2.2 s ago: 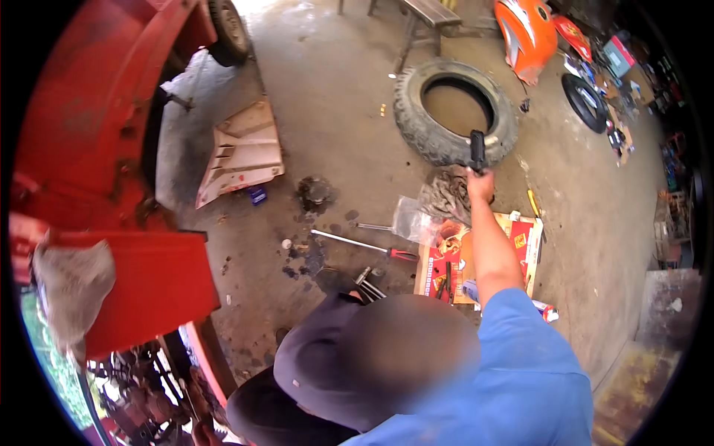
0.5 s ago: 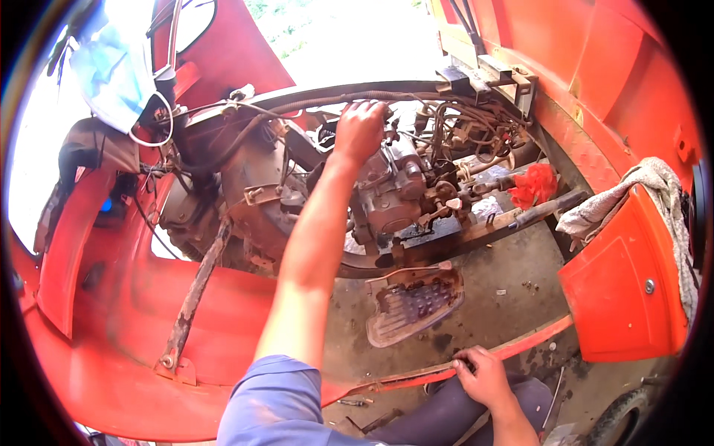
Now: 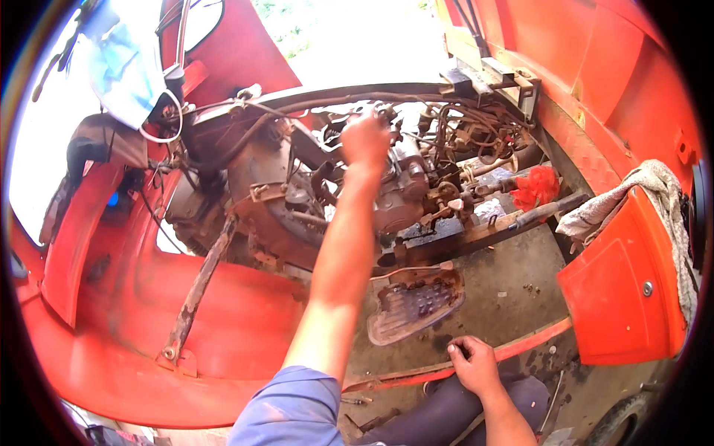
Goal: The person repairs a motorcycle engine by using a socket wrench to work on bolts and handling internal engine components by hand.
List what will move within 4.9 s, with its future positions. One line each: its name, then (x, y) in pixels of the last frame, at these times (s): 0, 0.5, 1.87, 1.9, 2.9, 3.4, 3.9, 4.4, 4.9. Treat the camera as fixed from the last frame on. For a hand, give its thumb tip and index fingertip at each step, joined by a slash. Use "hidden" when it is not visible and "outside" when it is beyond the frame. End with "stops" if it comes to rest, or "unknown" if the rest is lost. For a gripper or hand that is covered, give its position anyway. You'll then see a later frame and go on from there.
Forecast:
ratchet wrench with red handle: (363, 115) (339, 131) (382, 108) (382, 110) (318, 129) (331, 129) (316, 124) stops
left hand: (379, 123)/(370, 118) (360, 146)/(352, 138) (403, 116)/(388, 107) (406, 113)/(391, 105) (319, 129)/(322, 134) (329, 122)/(334, 121) (322, 122)/(326, 115) (309, 131)/(311, 124) (314, 135)/(313, 128)
right hand: (451, 349)/(451, 345) (449, 319)/(450, 316) (427, 314)/(428, 311) (428, 314)/(429, 310) (418, 318)/(419, 312) (418, 321)/(420, 314) (417, 325)/(418, 318) stops

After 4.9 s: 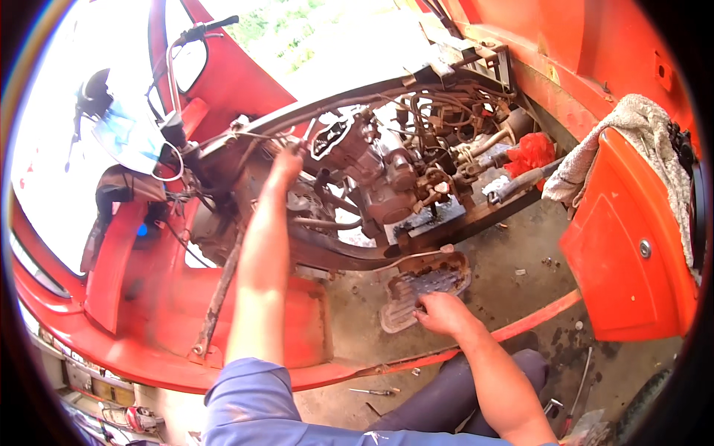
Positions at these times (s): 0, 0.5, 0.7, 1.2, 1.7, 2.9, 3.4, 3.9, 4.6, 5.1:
ratchet wrench with red handle: (303, 140) (347, 118) (307, 133) (351, 116) (344, 119) (320, 140) (312, 154) (316, 154) (315, 149) (335, 144)
left hand: (302, 149)/(302, 142) (351, 117)/(351, 121) (306, 149)/(309, 142) (367, 113)/(362, 118) (364, 120)/(360, 121) (315, 131)/(316, 136) (309, 169)/(314, 160) (312, 170)/(317, 158) (319, 158)/(317, 156) (343, 140)/(345, 151)

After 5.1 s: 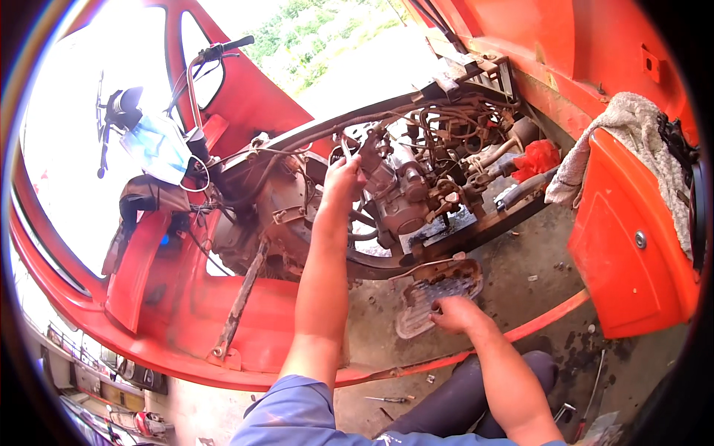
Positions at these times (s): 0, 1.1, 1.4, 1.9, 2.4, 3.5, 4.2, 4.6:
ratchet wrench with red handle: (349, 159) (370, 138) (322, 169) (377, 150) (365, 160) (356, 160) (374, 149) (329, 160)
left hand: (357, 155)/(359, 165) (382, 125)/(383, 131) (323, 179)/(323, 174) (380, 139)/(381, 143) (369, 151)/(371, 154) (350, 141)/(355, 141) (369, 135)/(372, 136) (334, 171)/(336, 174)

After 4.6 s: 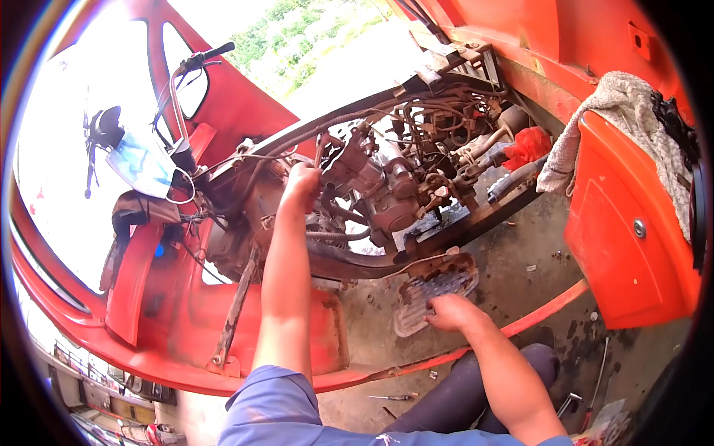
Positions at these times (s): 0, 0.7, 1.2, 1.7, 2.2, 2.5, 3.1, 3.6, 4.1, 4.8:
ratchet wrench with red handle: (317, 161) (305, 182) (307, 181) (308, 178) (321, 169) (303, 179) (307, 166) (307, 166) (319, 174) (344, 136)
metal socket with extension: hidden (302, 160) (313, 160) (321, 159) (318, 162) (316, 163) (317, 162) (318, 161) hidden hidden
left hand: (323, 171)/(325, 174) (300, 164)/(302, 165) (309, 174)/(317, 174) (313, 178)/(316, 185) (323, 172)/(319, 181) (308, 174)/(307, 179) (312, 169)/(311, 172) (312, 175)/(310, 178) (320, 165)/(319, 171) (343, 125)/(349, 125)

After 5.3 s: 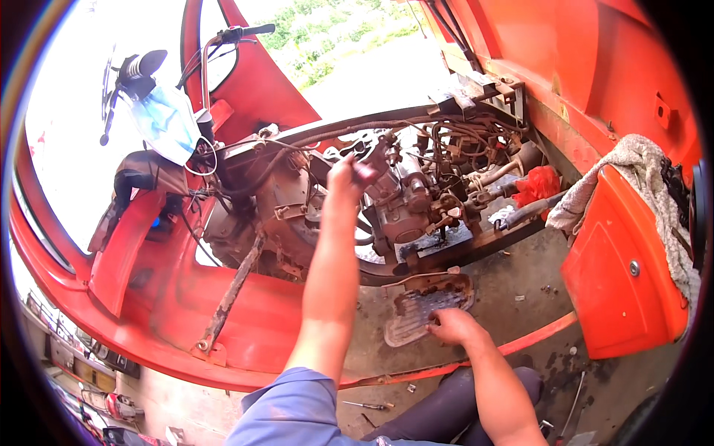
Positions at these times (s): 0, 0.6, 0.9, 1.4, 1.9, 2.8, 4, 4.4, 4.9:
ratchet wrench with red handle: (356, 168) (366, 169) (515, 298) (540, 445) outside hidden hidden hidden hidden
metal socket with extension: hidden hidden (501, 257) (540, 432) (505, 404) (447, 353) hidden hidden (464, 288)
small wooden stool: hidden hidden hidden hidden hidden outside (360, 433) (371, 401) hidden
left hand: (349, 154)/(360, 159) (365, 163)/(380, 169) (491, 333)/(489, 322) (524, 436)/(541, 423) outside/(508, 441) (474, 353)/(450, 356) (346, 408)/(349, 413) (352, 412)/(347, 413) (476, 292)/(463, 286)
right hand: (427, 328)/(431, 319) (437, 310)/(441, 303) (497, 311)/(499, 291) outside outside unknown

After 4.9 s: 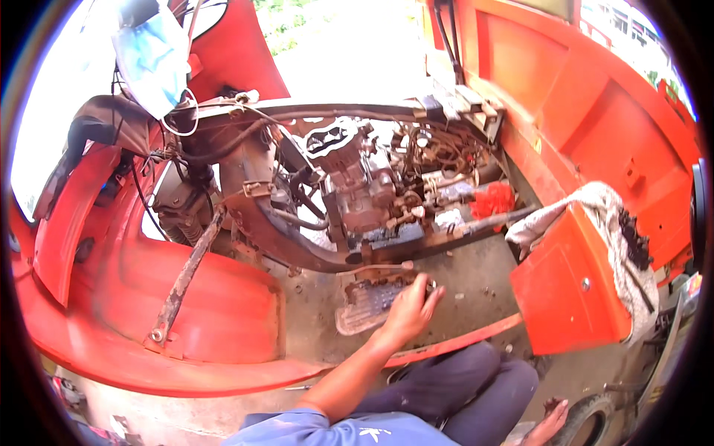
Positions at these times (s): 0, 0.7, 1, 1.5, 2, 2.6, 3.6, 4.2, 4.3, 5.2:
metal socket with extension: (430, 285) (308, 137) (315, 139) (313, 143) (315, 139) (304, 133) stops
left hand: (442, 291)/(428, 284) (314, 140)/(314, 135) (321, 144)/(316, 135) (315, 141)/(305, 145) (313, 144)/(303, 146) (318, 142)/(306, 138) (317, 139)/(305, 139) stops
right hand: (563, 402)/(557, 401) (434, 310)/(435, 311) (421, 320)/(424, 319) (427, 321)/(430, 321) stops

